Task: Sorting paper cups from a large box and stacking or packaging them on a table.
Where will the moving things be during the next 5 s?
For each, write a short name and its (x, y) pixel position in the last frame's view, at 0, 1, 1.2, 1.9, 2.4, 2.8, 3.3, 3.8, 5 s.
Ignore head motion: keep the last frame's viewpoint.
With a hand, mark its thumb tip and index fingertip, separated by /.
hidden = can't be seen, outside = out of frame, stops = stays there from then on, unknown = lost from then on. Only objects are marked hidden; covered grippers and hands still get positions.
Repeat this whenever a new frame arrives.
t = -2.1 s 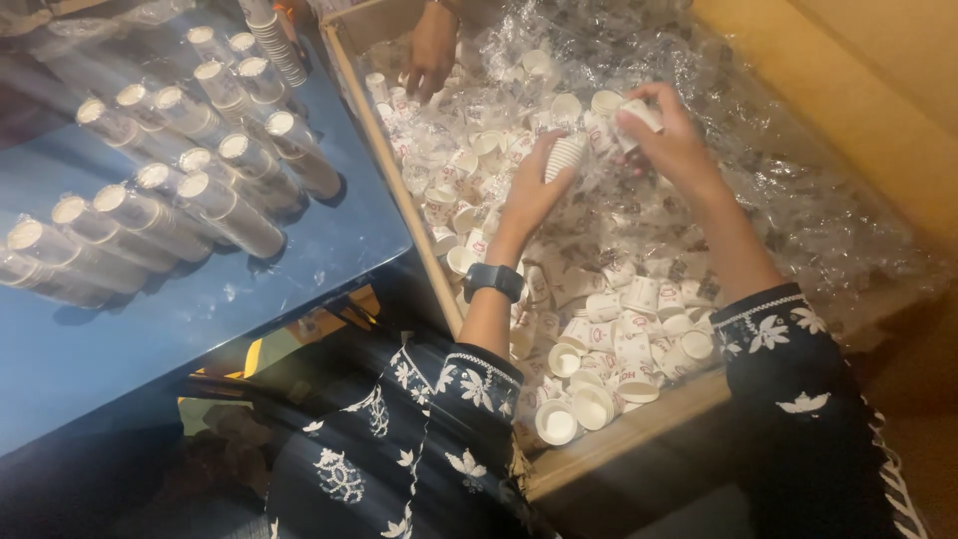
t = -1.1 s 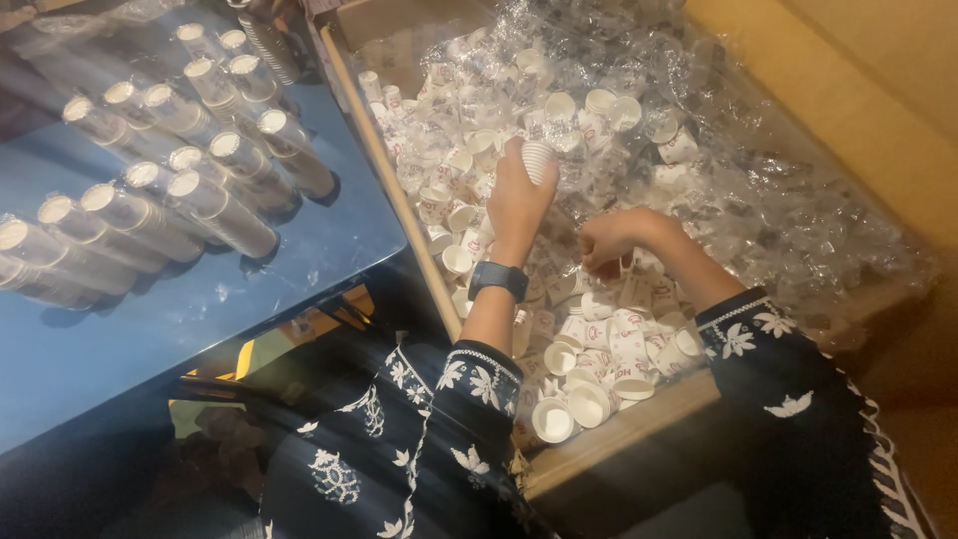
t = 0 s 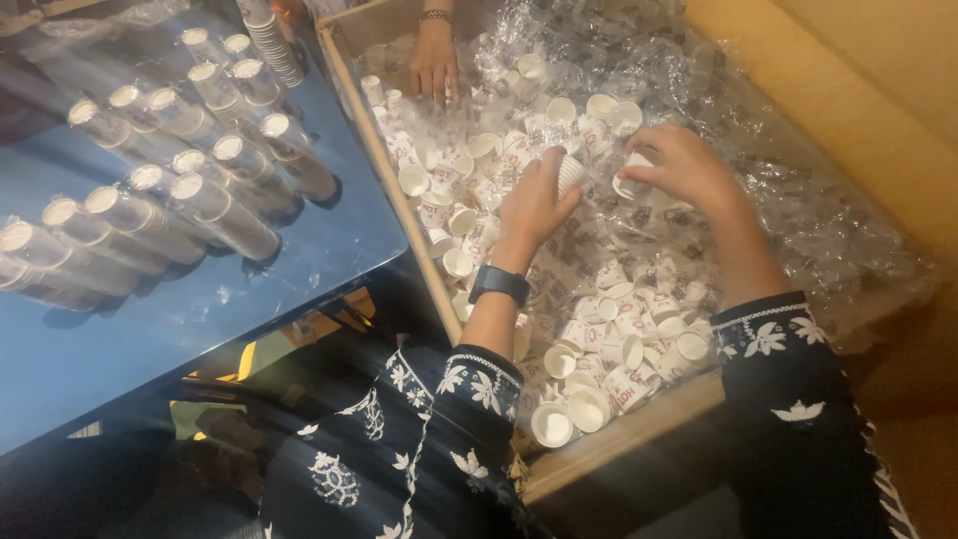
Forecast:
stack of nested white paper cups: (566, 177) (581, 179) (591, 178) (564, 171) (577, 176) (572, 180) (543, 161) (548, 161) (573, 179)
white paper cup with red print: (633, 175) (652, 127) (606, 134) hidden hidden hidden hidden hidden hidden
left hand: (576, 188)/(558, 148) (601, 192)/(578, 146) (614, 189)/(575, 129) (579, 165)/(554, 137) (594, 185)/(561, 144) (594, 182)/(567, 140) (564, 158)/(531, 131) (569, 159)/(536, 129) (594, 182)/(573, 134)
right hand: (619, 177)/(630, 152) (627, 132)/(627, 126) (627, 118)/(618, 125) (575, 254)/(577, 238) (613, 133)/(601, 143) (585, 152)/(570, 182) (593, 306)/(591, 292) (598, 235)/(586, 214) (589, 154)/(580, 185)

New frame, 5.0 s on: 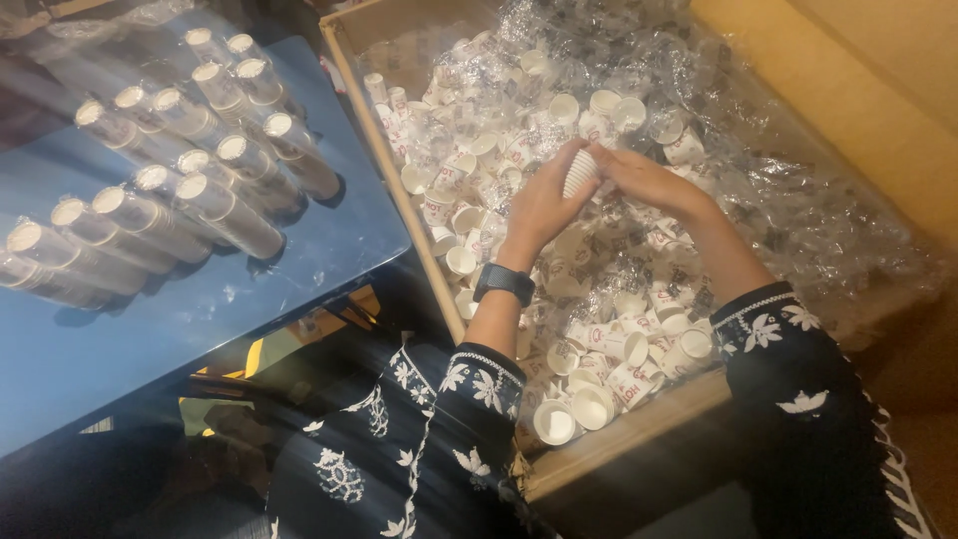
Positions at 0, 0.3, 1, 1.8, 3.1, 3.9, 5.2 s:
stack of nested white paper cups: (578, 175) (546, 158) (562, 162) (579, 175) (532, 160) (583, 182) (560, 166)
left hand: (598, 178)/(577, 130) (567, 154)/(536, 121) (582, 157)/(555, 126) (598, 184)/(585, 119) (551, 150)/(520, 133) (603, 196)/(583, 142) (580, 167)/(546, 141)
right hand: (593, 151)/(585, 182) (590, 228)/(583, 206) (587, 219)/(576, 196) (586, 162)/(597, 119) (554, 271)/(541, 265) (600, 162)/(589, 162) (567, 283)/(564, 277)

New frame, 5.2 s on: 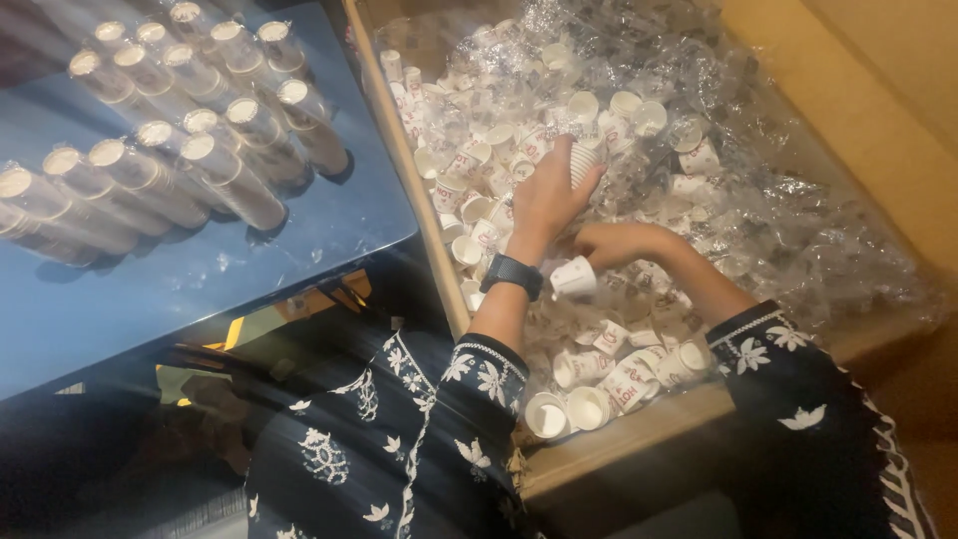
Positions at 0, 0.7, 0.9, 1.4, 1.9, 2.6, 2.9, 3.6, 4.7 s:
stack of nested white paper cups: (581, 165) (582, 167) (582, 166) (580, 163) (576, 161) (599, 172) (601, 166) (557, 152) (560, 148)
white paper cup with red print: hidden hidden hidden hidden hidden (631, 142) (637, 110) hidden hidden
left hand: (602, 167)/(569, 138) (602, 168)/(568, 138) (601, 168)/(568, 137) (600, 168)/(568, 138) (596, 162)/(562, 129) (628, 185)/(596, 139) (627, 179)/(592, 130) (582, 155)/(549, 123) (580, 149)/(545, 116)
right hand: (576, 283)/(573, 277) (564, 287)/(573, 289) (558, 300)/(562, 298) (541, 320)/(538, 315) (578, 259)/(561, 234) (621, 167)/(624, 119) (643, 121)/(643, 116) (590, 232)/(594, 196) (598, 364)/(561, 344)

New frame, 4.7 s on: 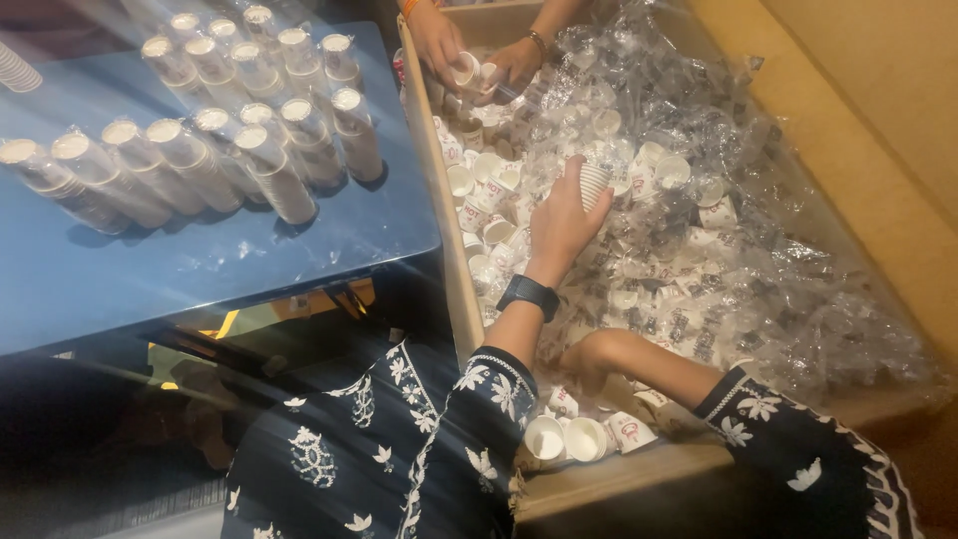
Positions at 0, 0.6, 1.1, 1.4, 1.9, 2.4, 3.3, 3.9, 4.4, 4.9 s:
stack of nested white paper cups: (591, 186) (600, 184) (623, 214) (625, 213) (601, 195) (603, 192) (601, 191) (605, 194) (605, 194) (618, 211)
white paper cup with red print: hidden hidden hidden hidden hidden hidden hidden (624, 259) (620, 277) (677, 175)
left hand: (610, 189)/(581, 154) (620, 190)/(586, 148) (647, 230)/(623, 172) (644, 227)/(630, 174) (618, 203)/(595, 159) (620, 195)/(593, 155) (620, 196)/(593, 153) (624, 199)/(598, 156) (624, 200)/(599, 155) (635, 219)/(618, 175)
right hand: (599, 398)/(564, 374) (637, 220)/(657, 185) (661, 175)/(643, 170) (643, 185)/(629, 172) (610, 250)/(608, 251) (594, 323)/(586, 321) (593, 283)/(591, 273) (621, 233)/(624, 235) (620, 254)/(629, 254) (689, 175)/(691, 172)

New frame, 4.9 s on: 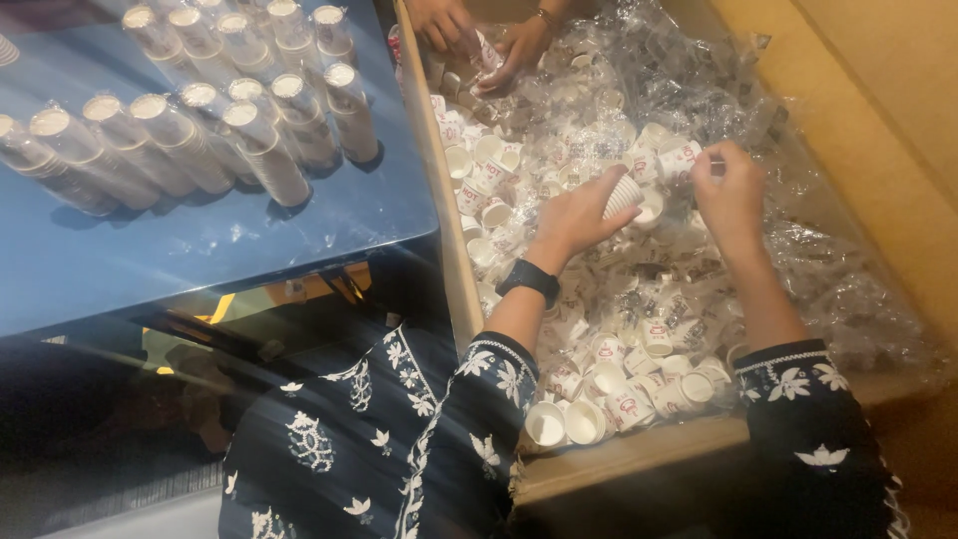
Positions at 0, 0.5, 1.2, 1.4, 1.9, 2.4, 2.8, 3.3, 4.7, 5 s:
stack of nested white paper cups: (620, 198) (621, 201) (598, 184) (598, 187) (624, 208) (620, 214) (635, 173) (623, 206) (298, 207) (301, 210)
left hand: (637, 206)/(621, 161) (642, 217)/(625, 172) (610, 193)/(586, 157) (611, 194)/(588, 159) (640, 214)/(620, 172) (616, 170)/(626, 180) (580, 155)/(615, 164) (642, 221)/(638, 158) (343, 225)/(306, 219) (346, 230)/(301, 224)
right hand: (693, 161)/(695, 158) (644, 186)/(643, 187) (563, 317)/(565, 305) (572, 343)/(554, 325) (680, 170)/(687, 173) (652, 178)/(633, 195) (683, 166)/(653, 171) (648, 190)/(624, 192) (591, 271)/(587, 256) (576, 290)/(573, 277)

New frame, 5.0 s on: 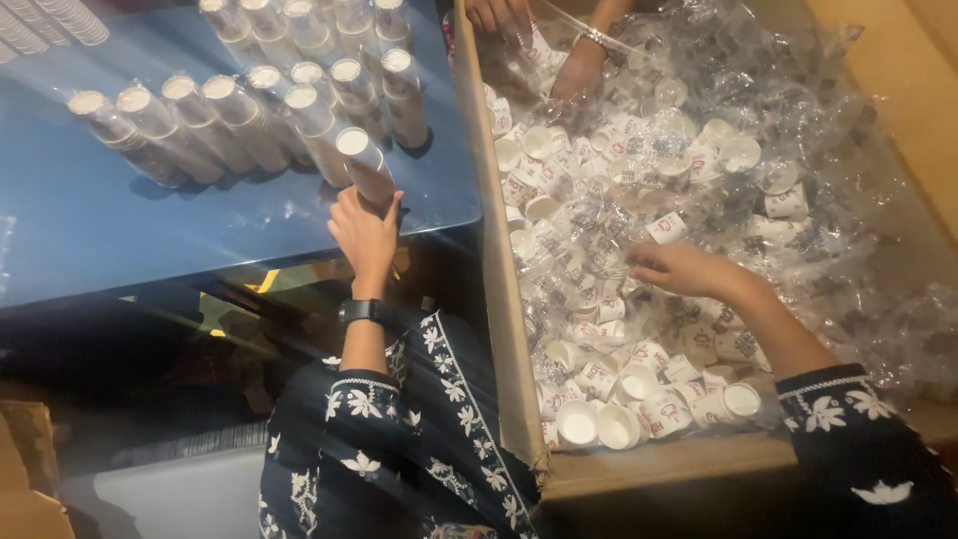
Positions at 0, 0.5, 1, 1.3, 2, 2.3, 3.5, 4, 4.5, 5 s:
stack of nested white paper cups: (367, 169) (403, 170) (425, 169) (425, 169) (425, 169) (425, 169) (424, 185) stops
clear plastic sleeve: hidden hidden hidden hidden hidden hidden hidden (608, 301) (413, 319) (420, 252)
left hand: (402, 195)/(360, 186) (421, 223)/(381, 190) (414, 349)/(397, 326) (436, 361)/(431, 344) (629, 344)/(643, 308) (647, 357)/(647, 323) (453, 189)/(422, 170) (466, 262)/(397, 222) (404, 320)/(379, 282) (385, 317)/(388, 298)
right hand: (628, 275)/(625, 262) (601, 347)/(584, 332) (659, 308)/(656, 306) (647, 397)/(644, 383) (650, 321)/(639, 315) (677, 352)/(683, 354) (657, 327)/(659, 297) (615, 314)/(610, 289) (398, 308)/(385, 302) (450, 178)/(450, 160)

